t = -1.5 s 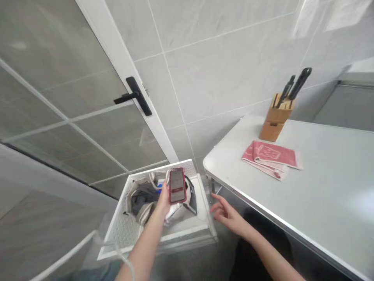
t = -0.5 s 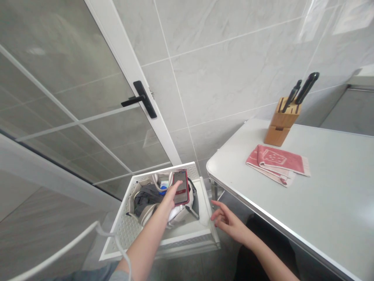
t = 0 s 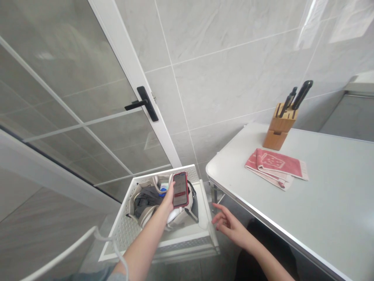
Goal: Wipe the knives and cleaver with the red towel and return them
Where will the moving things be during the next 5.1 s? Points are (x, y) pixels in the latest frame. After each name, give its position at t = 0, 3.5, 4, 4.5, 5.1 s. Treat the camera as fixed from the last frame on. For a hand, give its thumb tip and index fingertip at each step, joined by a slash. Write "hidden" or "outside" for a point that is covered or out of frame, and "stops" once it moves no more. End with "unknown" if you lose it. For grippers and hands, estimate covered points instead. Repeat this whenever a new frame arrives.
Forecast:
red-cased smartphone: (181, 190) (193, 173) stops
red patterned towel: (275, 167) (275, 167) (275, 167) (279, 166) (295, 178)

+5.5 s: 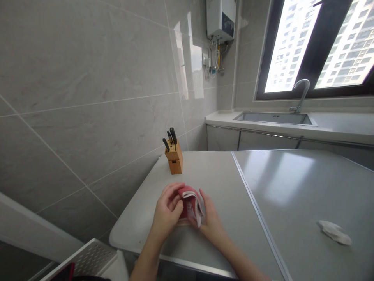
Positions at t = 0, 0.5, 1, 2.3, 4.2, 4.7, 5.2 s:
red patterned towel: (191, 206) (194, 219) (188, 229) (175, 254) (185, 235) (181, 231) (177, 230)
left hand: (183, 196)/(184, 187) (173, 191)/(174, 186) (167, 237)/(172, 212) (155, 230)/(166, 218) (173, 212)/(173, 210) (162, 269)/(162, 225) (148, 243)/(151, 234)
right hand: (194, 218)/(199, 193) (207, 193)/(199, 190) unknown

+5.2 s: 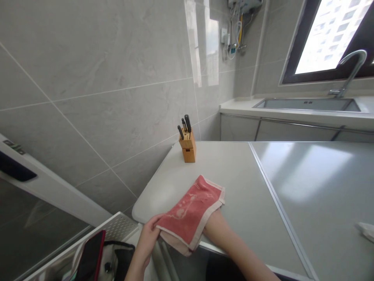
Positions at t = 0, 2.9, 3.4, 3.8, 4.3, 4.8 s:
red patterned towel: (192, 213) (175, 196) (175, 196) (177, 195) (191, 201) (183, 199)
left hand: (165, 221)/(168, 214) (173, 181)/(173, 182) (173, 181)/(173, 181) (174, 180)/(175, 178) (190, 187)/(194, 185) (169, 185)/(171, 185)

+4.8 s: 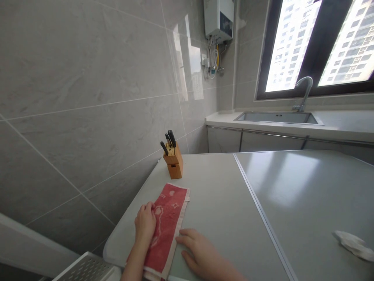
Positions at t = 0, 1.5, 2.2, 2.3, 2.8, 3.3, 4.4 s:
wooden knife block with knives: (174, 162) (198, 163) (216, 169) (216, 169) (217, 171) (221, 164) (269, 160)
left hand: (151, 209)/(154, 208) (201, 161)/(189, 157) (223, 169)/(209, 162) (224, 169)/(210, 162) (218, 181)/(210, 172) (217, 194)/(215, 183) (171, 221)/(167, 209)
right hand: (186, 255)/(175, 240) (231, 274)/(229, 267) (251, 263)/(239, 258) (251, 260)/(238, 254) (245, 229)/(235, 221) (213, 173)/(230, 160) (261, 161)/(280, 155)

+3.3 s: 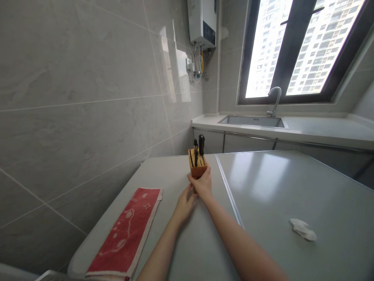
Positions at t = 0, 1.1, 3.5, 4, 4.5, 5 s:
red patterned towel: (129, 230) (129, 230) (164, 229) (226, 231) (278, 251) (253, 253)
wooden knife block with knives: (198, 165) (240, 161) stops
left hand: (194, 194)/(193, 183) (149, 225)/(146, 213) (151, 215)/(142, 210) (196, 201)/(194, 199) (224, 224)/(213, 207) (227, 232)/(219, 213)
right hand: (191, 174)/(207, 161) (235, 161)/(250, 156) (336, 276)/(340, 249) (269, 253)/(258, 239) (267, 240)/(256, 233) (236, 280)/(221, 263)

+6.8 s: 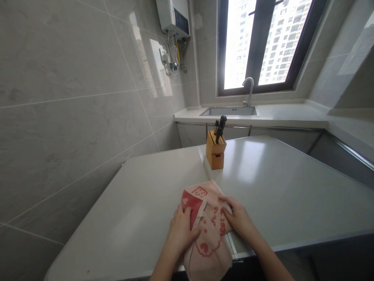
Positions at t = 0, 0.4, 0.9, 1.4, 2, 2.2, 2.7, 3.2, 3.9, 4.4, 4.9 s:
red patterned towel: (206, 226) (221, 227) (215, 225) (209, 223) (212, 235) (215, 236) (212, 230) (212, 226) (210, 226) (215, 221) (213, 219)
left hand: (199, 227)/(195, 211) (189, 201)/(188, 194) (186, 200)/(191, 204) (188, 198)/(190, 198) (196, 196)/(196, 190) (197, 198)/(194, 196) (190, 187)/(191, 185) (191, 191)/(190, 187) (186, 189)/(180, 182) (192, 197)/(194, 189) (192, 196)/(194, 186)
right hand: (224, 207)/(219, 198) (243, 186)/(238, 179) (197, 247)/(184, 218) (206, 251)/(197, 242) (218, 213)/(222, 198) (227, 218)/(208, 205) (214, 187)/(215, 184) (212, 185)/(211, 184) (209, 190)/(210, 183) (214, 184)/(215, 180) (215, 236)/(205, 210)

